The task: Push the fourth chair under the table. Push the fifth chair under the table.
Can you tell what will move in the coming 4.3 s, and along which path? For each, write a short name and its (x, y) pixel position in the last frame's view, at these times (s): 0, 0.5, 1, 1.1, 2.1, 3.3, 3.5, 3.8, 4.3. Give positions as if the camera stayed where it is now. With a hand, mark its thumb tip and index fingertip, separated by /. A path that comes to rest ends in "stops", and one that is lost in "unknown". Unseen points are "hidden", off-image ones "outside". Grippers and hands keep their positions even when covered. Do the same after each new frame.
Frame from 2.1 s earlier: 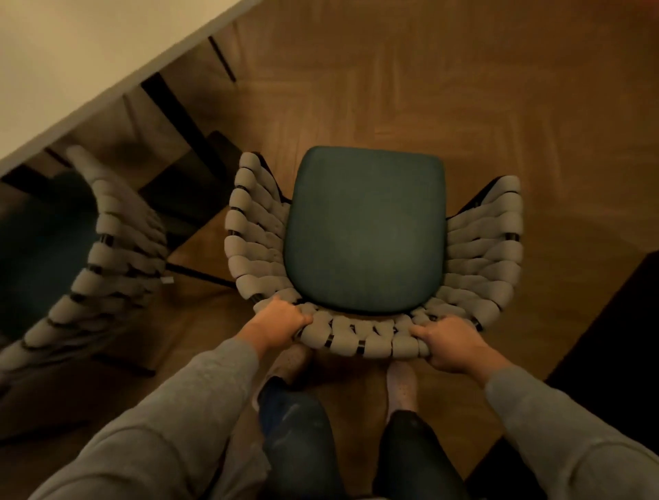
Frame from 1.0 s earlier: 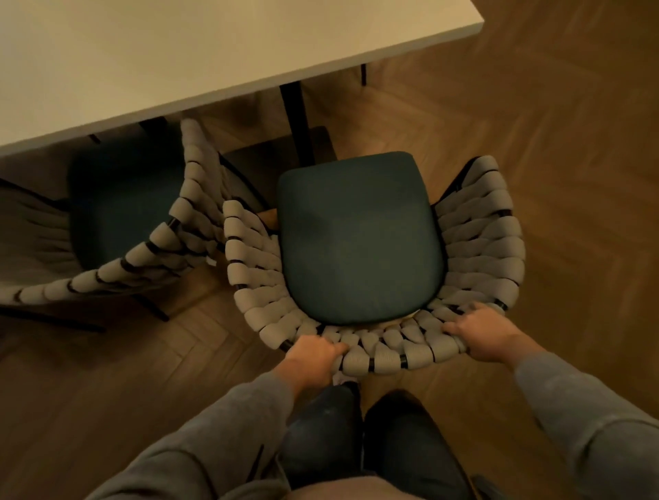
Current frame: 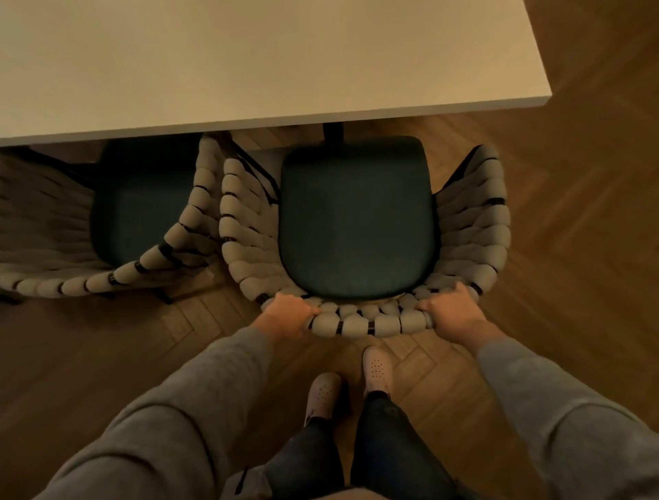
woven-back chair with green seat: (357, 222) (357, 182) (349, 172) (347, 174) (401, 157) hidden hidden hidden hidden
left hand: (306, 323)/(319, 311) (303, 275)/(314, 258) (295, 270)/(305, 253) (293, 271)/(305, 254) (506, 134)/(487, 100) outside outside outside outside
right hand: (435, 316)/(423, 313) (421, 266)/(405, 262) (411, 255)/(395, 248) (412, 257)/(398, 253) (557, 121)/(551, 78) outside outside outside outside

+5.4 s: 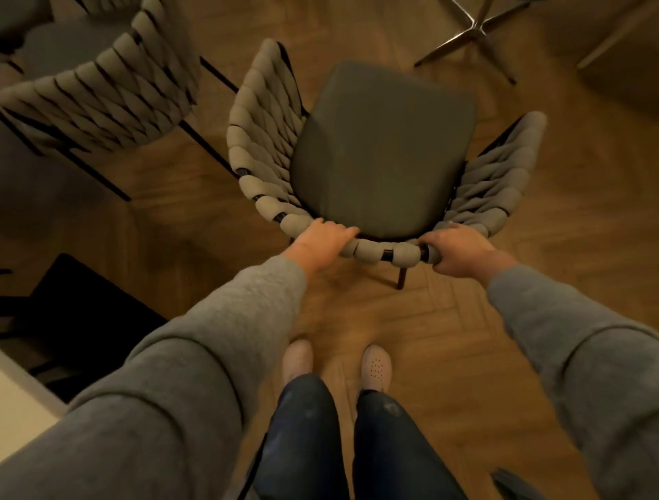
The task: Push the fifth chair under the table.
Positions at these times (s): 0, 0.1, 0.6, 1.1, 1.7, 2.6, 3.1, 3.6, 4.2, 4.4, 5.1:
woven-back chair with grey seat: (381, 155) (383, 155) (380, 145) (390, 194) (368, 263) (245, 241) (228, 224) (253, 192) (200, 236) (184, 249) (155, 261)
left hand: (339, 247)/(358, 226) (320, 242)/(335, 227) (301, 227)/(316, 216) (376, 322)/(372, 303) (451, 418)/(429, 388) (350, 314)/(337, 291) (342, 255)/(326, 244) (380, 159)/(354, 156) (308, 167)/(286, 174) (295, 171)/(270, 180) (254, 187)/(233, 187)
right hand: (435, 265)/(419, 250) (445, 259)/(429, 240) (404, 252)/(397, 244) (483, 301)/(469, 294) (529, 326)/(510, 326) (374, 202)/(366, 215) (340, 151)/(335, 166) (333, 71)/(336, 94) (243, 101)/(250, 119) (221, 110)/(228, 130) (174, 114)/(181, 133)

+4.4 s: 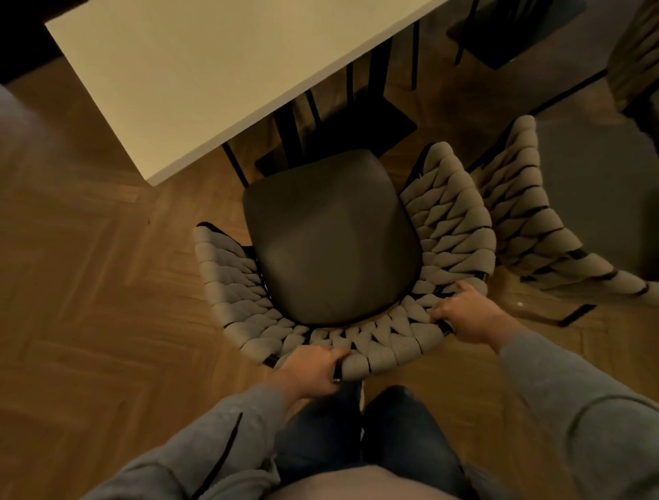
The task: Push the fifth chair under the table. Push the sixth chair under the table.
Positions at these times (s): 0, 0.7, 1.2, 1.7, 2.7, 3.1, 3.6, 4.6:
woven-back chair with grey seat: (332, 239) (330, 215) (334, 188) (327, 165) (329, 152) stops
left hand: (344, 380)/(351, 347) (342, 330)/(354, 308) (378, 278)/(382, 257) (367, 237)/(372, 219) (407, 213)/(388, 197) (517, 203)/(522, 170) (625, 285)/(623, 248) (624, 293)/(626, 282)
right hand: (452, 321)/(432, 319) (461, 270)/(442, 270) (474, 206)/(451, 209) (458, 166)/(438, 174) (464, 169)/(447, 134) (551, 221)/(582, 186) outside outside

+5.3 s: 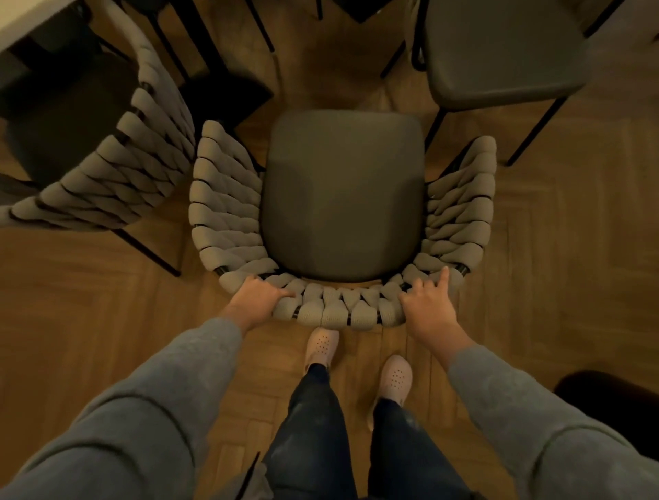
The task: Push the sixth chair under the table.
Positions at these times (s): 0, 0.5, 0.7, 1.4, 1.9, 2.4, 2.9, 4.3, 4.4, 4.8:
woven-back chair with grey seat: (343, 196) (335, 218) (339, 216) (323, 130) (309, 89) (305, 48) (285, 25) outside outside outside
left hand: (274, 298)/(294, 287) (277, 344)/(298, 326) (284, 342)/(304, 323) (308, 230)/(319, 215) (314, 181)/(325, 162) (338, 119)/(343, 92) (319, 88)/(325, 60) (259, 34)/(267, 18) (256, 32)/(262, 19) (252, 43)/(259, 34)
right hand: (411, 308)/(407, 300) (415, 333)/(401, 318) (422, 327)/(408, 318) (423, 190)/(406, 190) (423, 122)/(408, 126) (420, 47)/(400, 55) (396, 17)/(380, 26) outside outside outside

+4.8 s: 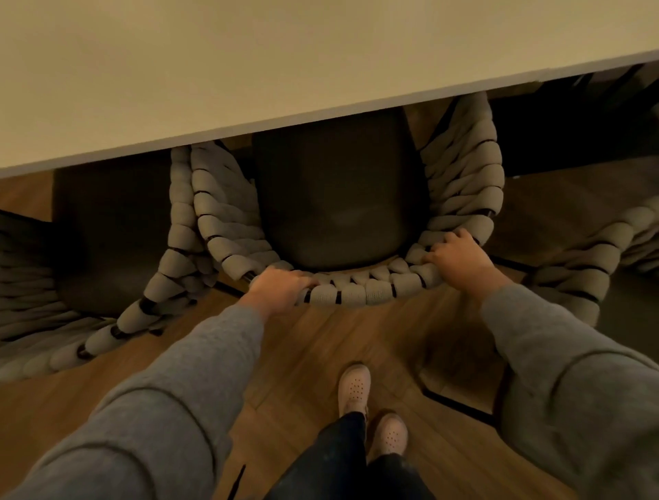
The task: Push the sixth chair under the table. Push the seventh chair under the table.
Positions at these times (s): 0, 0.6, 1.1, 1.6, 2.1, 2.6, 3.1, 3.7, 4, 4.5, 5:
woven-back chair with grey seat: (340, 188) (360, 191) stops
woven-back chair with grey seat: (613, 330) (613, 330) outside outside outside outside outside outside outside outside outside
left hand: (301, 295)/(319, 279) (426, 302)/(428, 245) (556, 252)/(619, 249) (598, 265)/(630, 291) (651, 363)/outside (620, 390)/(631, 395) outside/(504, 496) (513, 431)/(531, 455) (544, 417)/(543, 420) (583, 475)/(585, 465) outside
right hand: (440, 270)/(424, 254) (540, 327)/(595, 289) (557, 272)/(608, 274) (580, 321)/(589, 314) outside/(618, 485) (583, 452)/(595, 445) outside outside/(502, 494) (479, 476)/(524, 467) outside outside

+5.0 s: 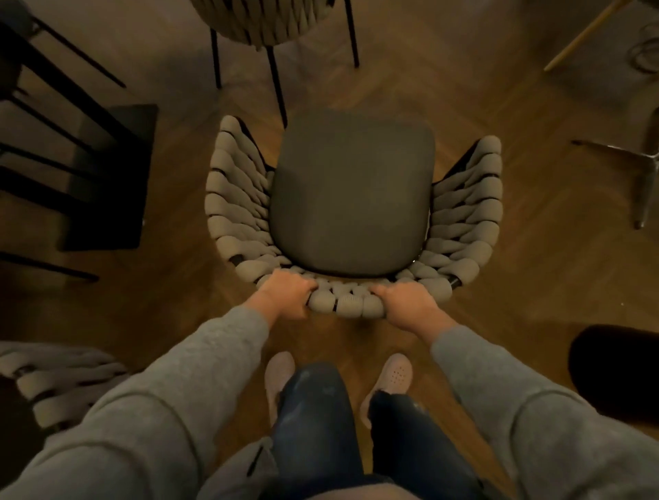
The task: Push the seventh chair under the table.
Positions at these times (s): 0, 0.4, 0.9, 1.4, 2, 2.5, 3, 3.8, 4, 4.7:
woven-back chair with grey seat: (352, 194) (346, 180) (372, 216) (382, 282) (285, 236) (194, 194) (132, 165) (70, 151) (57, 144) (19, 129)
left hand: (311, 311)/(317, 286) (290, 285)/(306, 268) (336, 345)/(346, 319) (438, 437)/(423, 399) (373, 355)/(359, 324) (285, 272)/(278, 248) (231, 220)/(218, 214) (176, 173)/(173, 177) (158, 171)/(155, 173) (113, 162)/(112, 162)
right hand: (384, 304)/(368, 285) (382, 290)/(367, 273) (433, 323)/(410, 311) (510, 360)/(480, 357) (416, 261)/(391, 270) (313, 181)/(302, 195) (247, 142)/(240, 157) (185, 108)/(179, 129) (172, 106)/(166, 124) (131, 96)/(128, 114)

